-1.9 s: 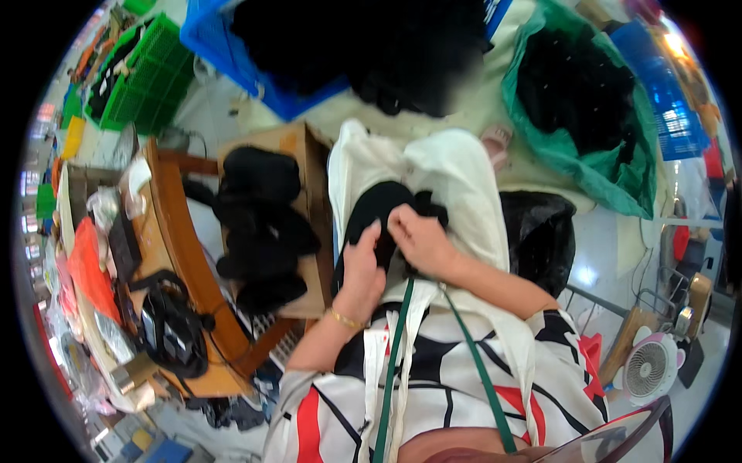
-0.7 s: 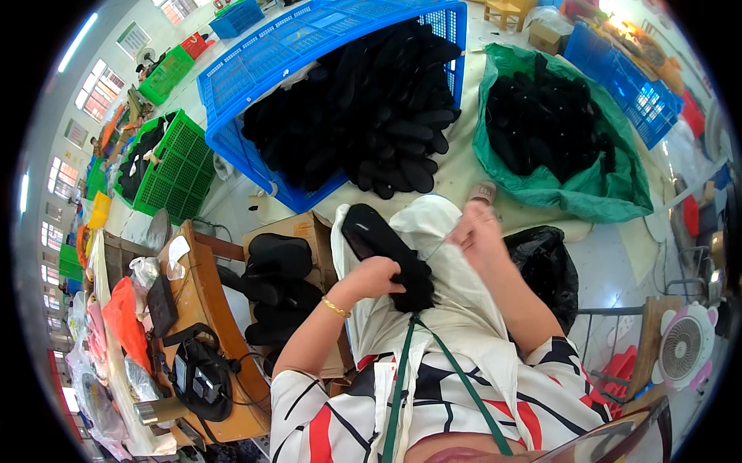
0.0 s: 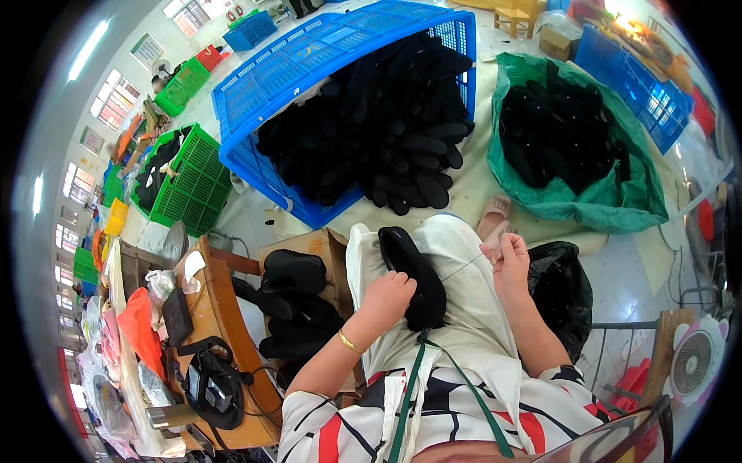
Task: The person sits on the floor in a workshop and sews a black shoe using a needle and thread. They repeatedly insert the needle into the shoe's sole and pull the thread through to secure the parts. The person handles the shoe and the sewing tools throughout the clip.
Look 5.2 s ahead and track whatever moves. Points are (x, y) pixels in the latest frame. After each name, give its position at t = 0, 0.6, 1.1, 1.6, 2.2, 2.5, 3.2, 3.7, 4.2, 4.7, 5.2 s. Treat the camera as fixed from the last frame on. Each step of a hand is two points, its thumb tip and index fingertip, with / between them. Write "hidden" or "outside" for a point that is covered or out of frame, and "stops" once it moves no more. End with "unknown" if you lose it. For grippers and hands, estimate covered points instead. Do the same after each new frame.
sewing needle with black thread: (501, 240) (528, 223) (467, 255) (416, 292) (414, 293) (422, 297) (426, 300) (422, 301) (416, 291) (418, 295) (425, 258)
left hand: (412, 301)/(408, 288) (426, 296)/(415, 292) (409, 291)/(409, 289) (403, 288)/(408, 292) (403, 289)/(408, 289) (412, 297)/(412, 292) (416, 299)/(416, 293) (416, 301)/(415, 297) (423, 302)/(424, 296) stops
right hand: (505, 235)/(504, 241) (528, 225)/(526, 230) (472, 257)/(468, 254) (426, 296)/(422, 292) (425, 297)/(423, 294) (424, 300)/(425, 303) (430, 304)/(426, 298) (424, 302)/(424, 302) (416, 295)/(419, 290) (422, 297)/(427, 295) (428, 262)/(430, 271)

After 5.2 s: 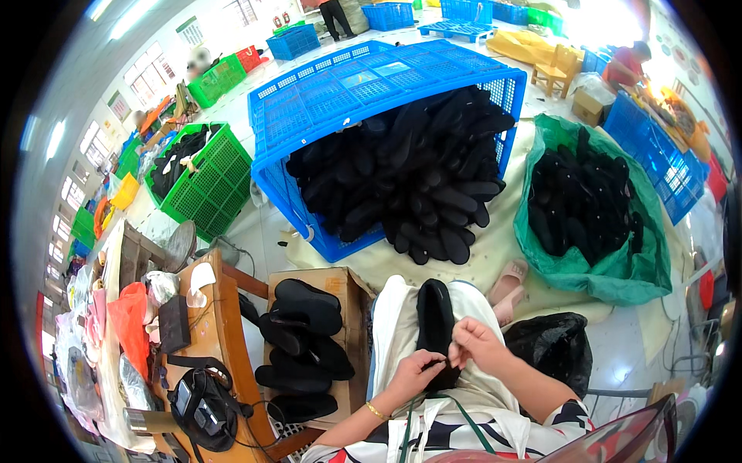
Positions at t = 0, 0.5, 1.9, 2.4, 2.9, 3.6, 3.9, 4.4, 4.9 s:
sewing needle with black thread: (456, 325) (544, 288) (440, 348) (429, 370) (428, 370) (426, 371) (420, 370) (416, 351) (489, 273)
left hand: (441, 366)/(442, 359) (437, 362)/(438, 355) (414, 375)/(421, 366) (416, 382)/(423, 377) (418, 380)/(422, 374) (412, 385)/(422, 374) (414, 385)/(423, 375) (414, 380)/(420, 373) (418, 376)/(419, 370)
right hand: (458, 330)/(457, 338) (558, 277)/(553, 289) (447, 354)/(443, 354) (440, 373)/(437, 370) (441, 373)/(437, 370) (434, 369)/(434, 366) (430, 367)/(429, 361) (413, 346)/(416, 351) (491, 277)/(484, 276)

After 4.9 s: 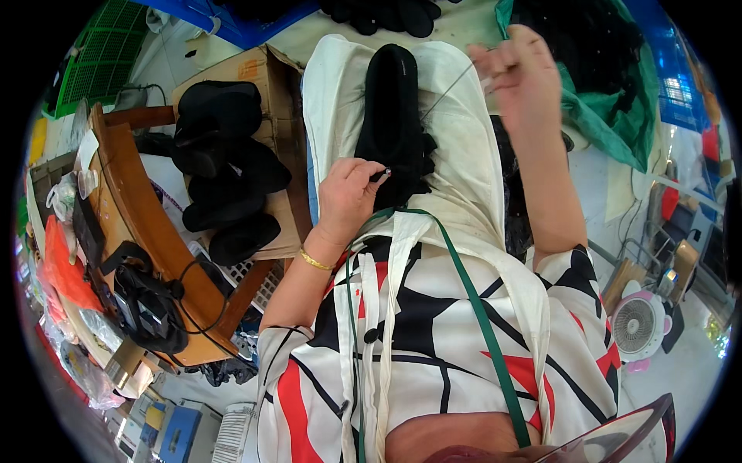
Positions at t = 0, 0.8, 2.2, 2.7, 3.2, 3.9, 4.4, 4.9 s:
sewing needle with black thread: (507, 35) (389, 173) (380, 170) (369, 166) (367, 122) (396, 13) (430, 15) (504, 18)
left hand: (379, 176)/(381, 167) (375, 181)/(371, 174) (378, 180)/(376, 172) (374, 187)/(380, 174) (379, 180)/(377, 168) (374, 178)/(374, 169) (374, 175)/(371, 170) (384, 193)/(352, 198)
right hand: (510, 41)/(497, 37) (409, 177)/(400, 171) (389, 165)/(394, 159) (379, 161)/(380, 160) (360, 109)/(364, 126) outside outside (519, 10)/(506, 16)

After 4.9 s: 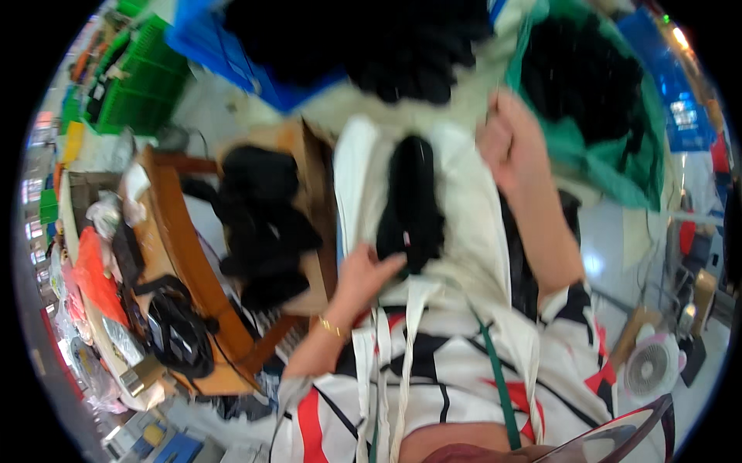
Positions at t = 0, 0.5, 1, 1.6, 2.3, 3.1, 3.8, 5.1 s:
black fabric shoe: (410, 206) (354, 193) (384, 223) (383, 225) (386, 219) (379, 223) (382, 227) (377, 223)
sewing needle with black thread: (492, 104) (548, 143) (515, 146) (369, 197) (373, 168) (367, 201) (418, 232) (365, 202)
left hand: (401, 262)/(373, 264) (297, 187)/(297, 172) (328, 168)/(323, 166) (355, 208)/(348, 207) (373, 205)/(354, 193) (356, 197)/(350, 187) (370, 178)/(347, 185) (350, 190)/(351, 195)
right hand: (504, 94)/(493, 101) (569, 127)/(557, 135) (523, 136)/(518, 134) (374, 206)/(382, 194) (380, 158)/(377, 164) (374, 196)/(373, 216) (420, 246)/(424, 243) (377, 210)/(377, 206)

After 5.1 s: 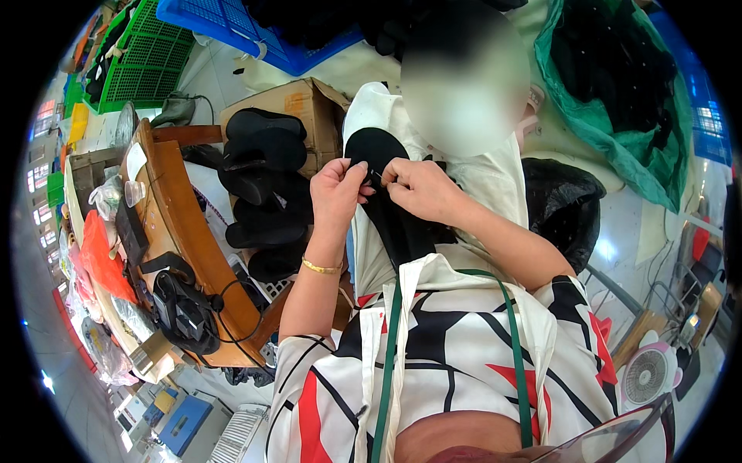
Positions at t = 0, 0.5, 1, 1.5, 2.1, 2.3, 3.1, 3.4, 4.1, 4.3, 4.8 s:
right hand: (392, 186)/(392, 181) (391, 185)/(395, 179) (397, 181)/(393, 174) (394, 179)/(390, 173) (399, 177)/(389, 174) (395, 177)/(388, 174) (398, 180)/(391, 174) (397, 179)/(390, 174) (394, 179)/(388, 173) (390, 179)/(389, 172) (381, 165)/(386, 160)

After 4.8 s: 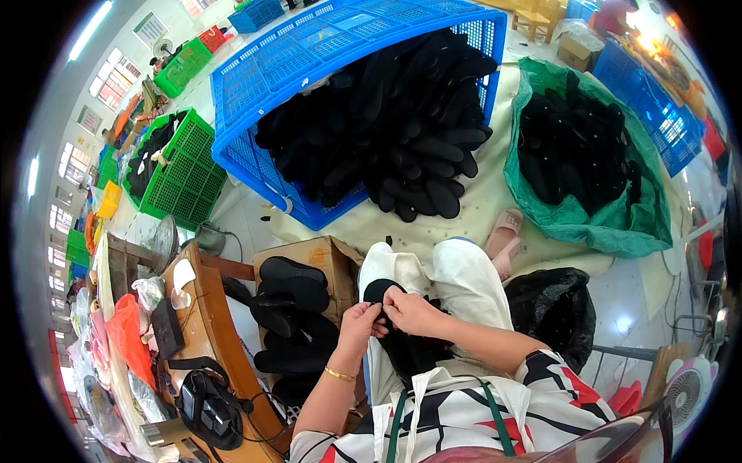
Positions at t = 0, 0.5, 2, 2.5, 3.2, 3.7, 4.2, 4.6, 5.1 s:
black fabric shoe: (402, 336) (399, 334) (399, 333) (406, 333) (394, 364) (406, 361) (414, 358) stops
sewing needle with black thread: (384, 304) (372, 300) (388, 282) (380, 302) (426, 315) (434, 311) (440, 312) (442, 298) (447, 304)
left hand: (378, 303)/(380, 312) (372, 299)/(381, 310) (390, 322)/(379, 302) (384, 309)/(382, 296) (403, 334)/(413, 322) (417, 335)/(423, 323) (423, 338)/(430, 325) (417, 327)/(425, 315) (427, 330)/(432, 318)
right hand: (386, 307)/(390, 302) (380, 301)/(383, 298) (392, 279)/(391, 281) (385, 293)/(386, 308) (431, 313)/(428, 328) (438, 313)/(435, 326) (444, 313)/(440, 325) (444, 297)/(440, 313) (451, 301)/(446, 315)

